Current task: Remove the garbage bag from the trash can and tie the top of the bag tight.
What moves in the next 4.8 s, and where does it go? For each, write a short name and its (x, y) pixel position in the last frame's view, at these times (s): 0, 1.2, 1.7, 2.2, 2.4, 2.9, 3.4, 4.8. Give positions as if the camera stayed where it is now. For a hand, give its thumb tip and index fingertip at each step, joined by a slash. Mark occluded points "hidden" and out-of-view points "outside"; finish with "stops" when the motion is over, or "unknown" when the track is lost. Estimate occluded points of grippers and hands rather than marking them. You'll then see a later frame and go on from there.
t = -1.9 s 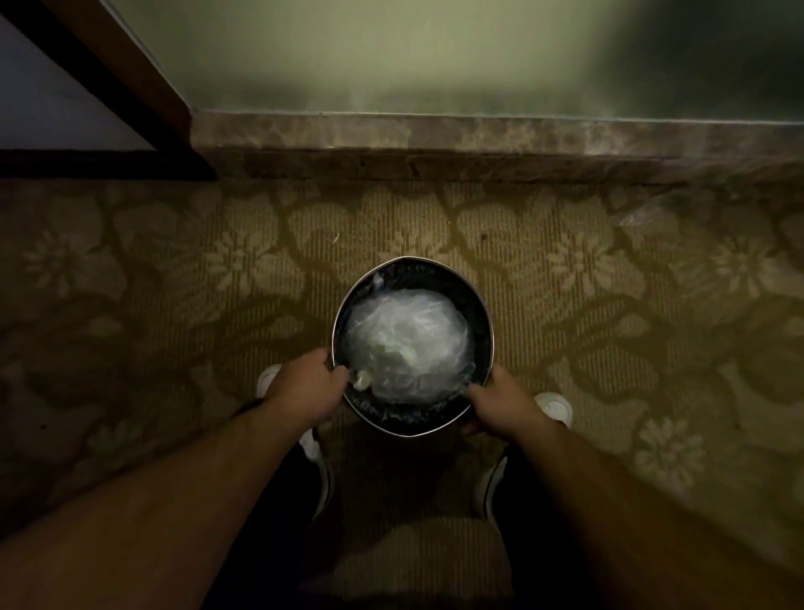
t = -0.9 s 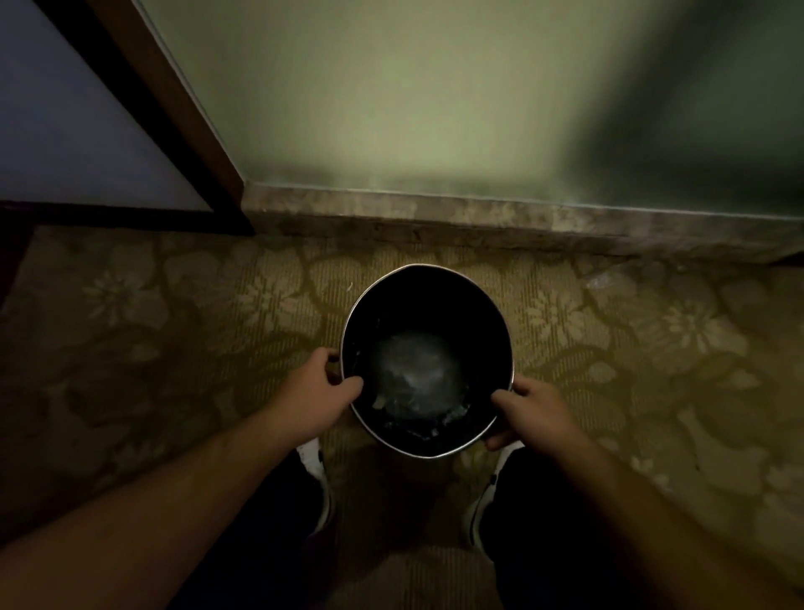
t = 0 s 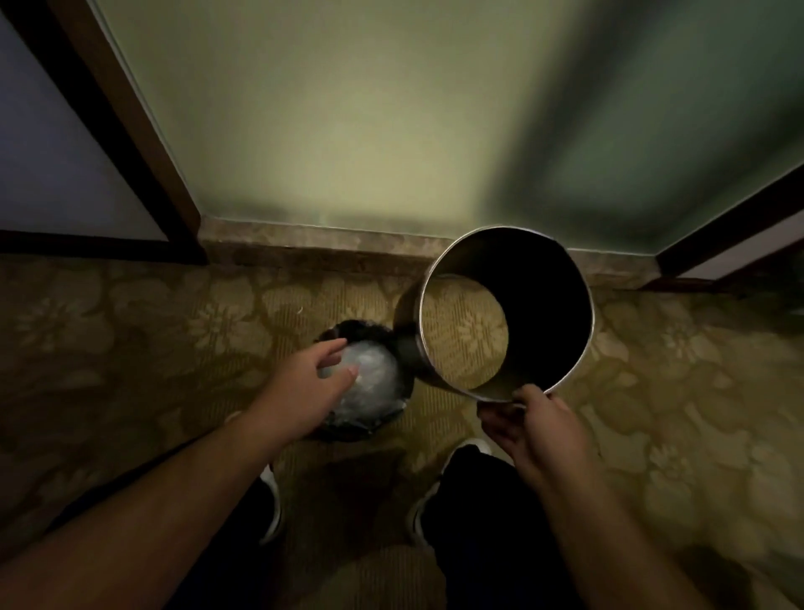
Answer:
black trash can sleeve with silver rim: (498, 316) (472, 366) stops
translucent white garbage bag: (367, 381) (367, 381) (360, 371) (372, 369) (370, 368) (367, 362) (373, 341) outside
left hand: (354, 363)/(345, 332) (365, 382)/(358, 353) (356, 399)/(360, 380) (364, 375)/(364, 385) (359, 372)/(360, 382) (342, 355)/(347, 364) (376, 380)/(369, 353) unknown
right hand: (510, 396)/(508, 389) (446, 402)/(444, 404) (407, 399)/(407, 411) (429, 351)/(422, 368) (414, 372)/(399, 403) (396, 367)/(388, 372) (411, 323)/(405, 322) unknown

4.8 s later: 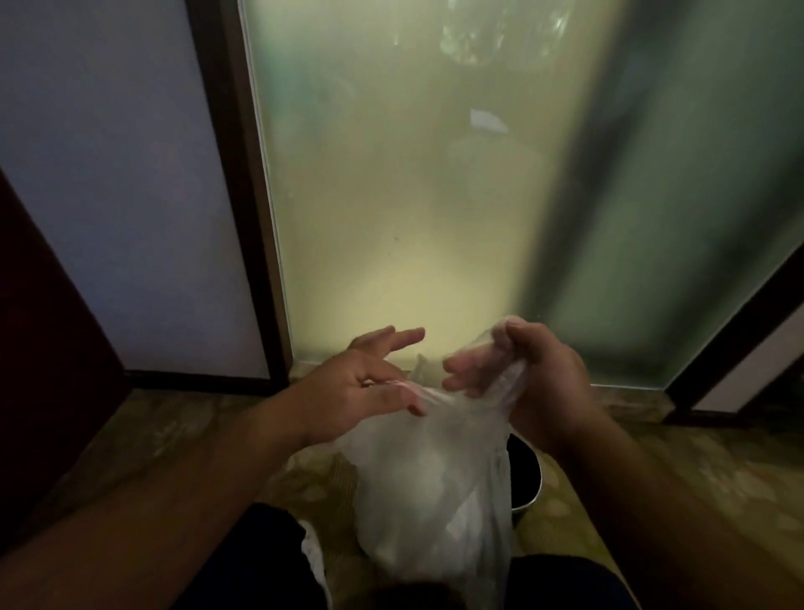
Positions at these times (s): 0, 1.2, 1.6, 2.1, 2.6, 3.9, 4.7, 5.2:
translucent white garbage bag: (430, 478) (371, 451) (384, 473) (434, 487) (453, 455) (409, 477) (417, 467) (420, 447)
left hand: (419, 396)/(429, 409) (422, 360)/(417, 344) (383, 377)/(364, 393) (418, 377)/(402, 381) (374, 388)/(409, 330) (353, 372)/(353, 381) (363, 363)/(382, 352) (380, 341)/(369, 332)
right hand: (500, 321)/(488, 350) (426, 365)/(433, 353) (417, 407)/(420, 357) (467, 358)/(469, 357) (518, 356)/(526, 356) (507, 404)/(516, 420) (512, 376)/(486, 375) (490, 385)/(489, 355)

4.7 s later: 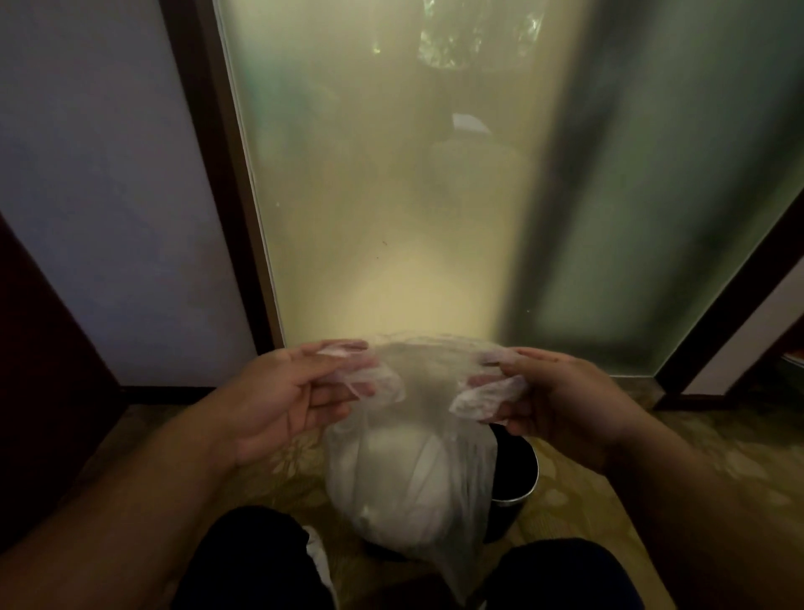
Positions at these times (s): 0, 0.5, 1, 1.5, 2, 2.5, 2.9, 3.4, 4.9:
translucent white garbage bag: (410, 455) (411, 435) (412, 436) (430, 501) (394, 469) (398, 462) (440, 464) (398, 429) (394, 486)
left hand: (354, 361)/(372, 350) (369, 338)/(358, 331) (385, 340)/(354, 347) (399, 368)/(406, 386) (436, 355)/(434, 365) (411, 392)/(386, 344) (439, 405)/(420, 388) (377, 343)/(376, 357) (390, 366)/(418, 381)
right hand: (496, 366)/(472, 367) (475, 374)/(472, 346) (459, 336)/(483, 337) (465, 371)/(455, 383) (440, 402)/(421, 397) (440, 334)/(427, 350) (464, 282)/(435, 299) (436, 396)/(447, 356) (405, 420)/(399, 412)

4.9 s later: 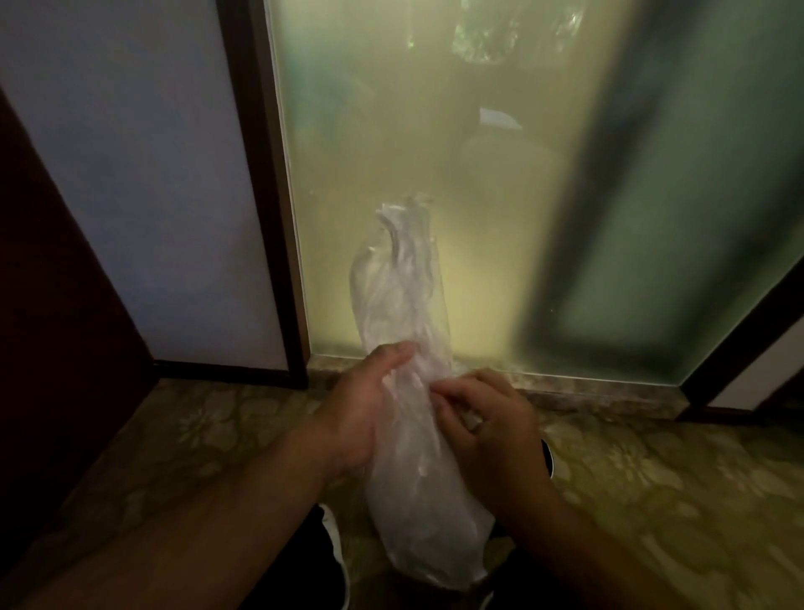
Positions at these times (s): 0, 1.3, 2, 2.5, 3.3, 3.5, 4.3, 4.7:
translucent white garbage bag: (421, 459) (401, 510) (400, 496) (386, 481) (379, 470) (363, 445) (394, 465) (382, 466)
left hand: (422, 346)/(448, 363) (466, 397)/(474, 419) (480, 386)/(472, 418) (476, 379)/(453, 399) (441, 347)/(442, 369) (431, 324)/(439, 327) (480, 370)/(469, 365) (450, 351)/(451, 359)
right hand: (433, 399)/(428, 391) (437, 370)/(421, 346) (541, 347)/(497, 365) (468, 398)/(487, 305) (510, 366)/(498, 345) (504, 370)/(499, 384) (535, 341)/(506, 348) (477, 404)/(487, 393)

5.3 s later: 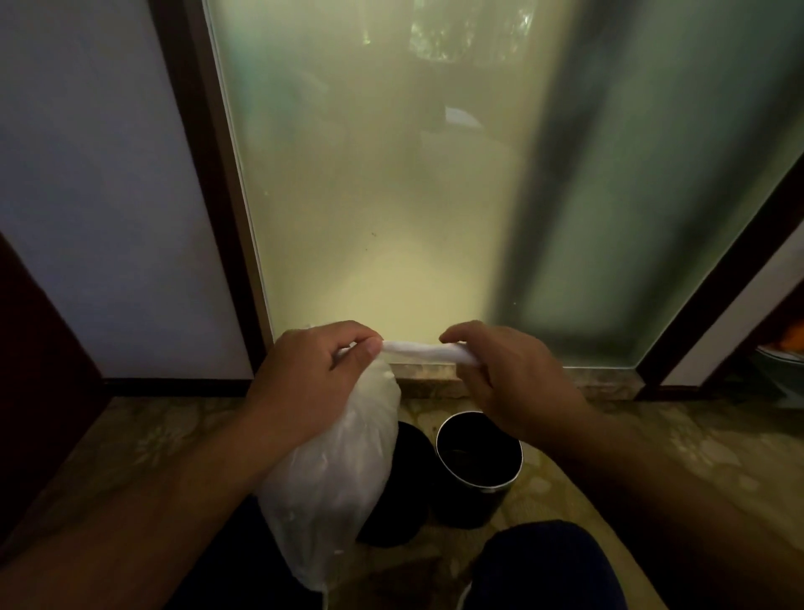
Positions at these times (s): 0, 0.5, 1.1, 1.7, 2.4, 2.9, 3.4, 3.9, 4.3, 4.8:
translucent white garbage bag: (332, 468) (337, 480) (319, 474) (314, 483) (316, 479) (318, 472) (307, 469) (342, 473) (359, 485) (356, 477)
left hand: (375, 335)/(384, 338) (417, 378)/(420, 378) (389, 353)/(395, 364) (379, 357)/(383, 367) (396, 372)/(396, 379) (397, 370)/(399, 373) (370, 351)/(374, 359) (362, 400)/(384, 392) (388, 411)/(393, 402) (397, 393)/(392, 386)
right hand: (449, 361)/(439, 339) (468, 315)/(425, 327) (450, 410)/(456, 391) (437, 387)/(458, 385) (463, 346)/(424, 347) (460, 385)/(452, 372) (450, 393)/(469, 391) (469, 370)/(465, 410) (493, 327)/(454, 335) (477, 372)/(480, 372)

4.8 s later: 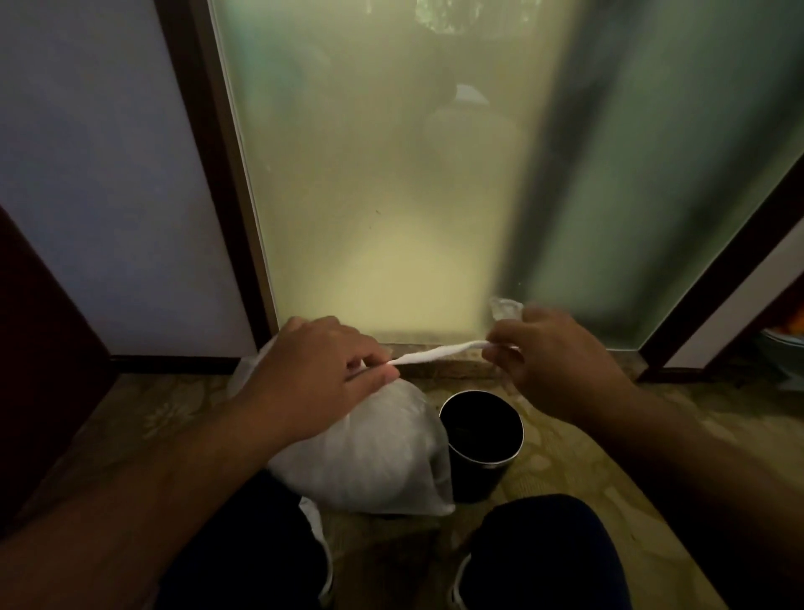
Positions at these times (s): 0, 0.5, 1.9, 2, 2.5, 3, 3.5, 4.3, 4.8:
translucent white garbage bag: (362, 447) (338, 426) (408, 495) (413, 491) (387, 476) (391, 460) (385, 451) (393, 435) (392, 434)
left hand: (403, 364)/(397, 359) (362, 340)/(369, 335) (397, 402)/(402, 399) (396, 396)/(407, 392) (364, 359)/(366, 335) (378, 354)/(368, 347) (377, 354)/(359, 358) (382, 362)/(397, 368) (386, 351)/(400, 368)
right hand: (483, 346)/(486, 346) (460, 370)/(471, 388) (415, 382)/(446, 412) (401, 389)/(430, 419) (400, 394)/(394, 394) (412, 340)/(405, 383) (403, 364)/(395, 386) (405, 363)/(394, 367) (403, 385)/(399, 370)

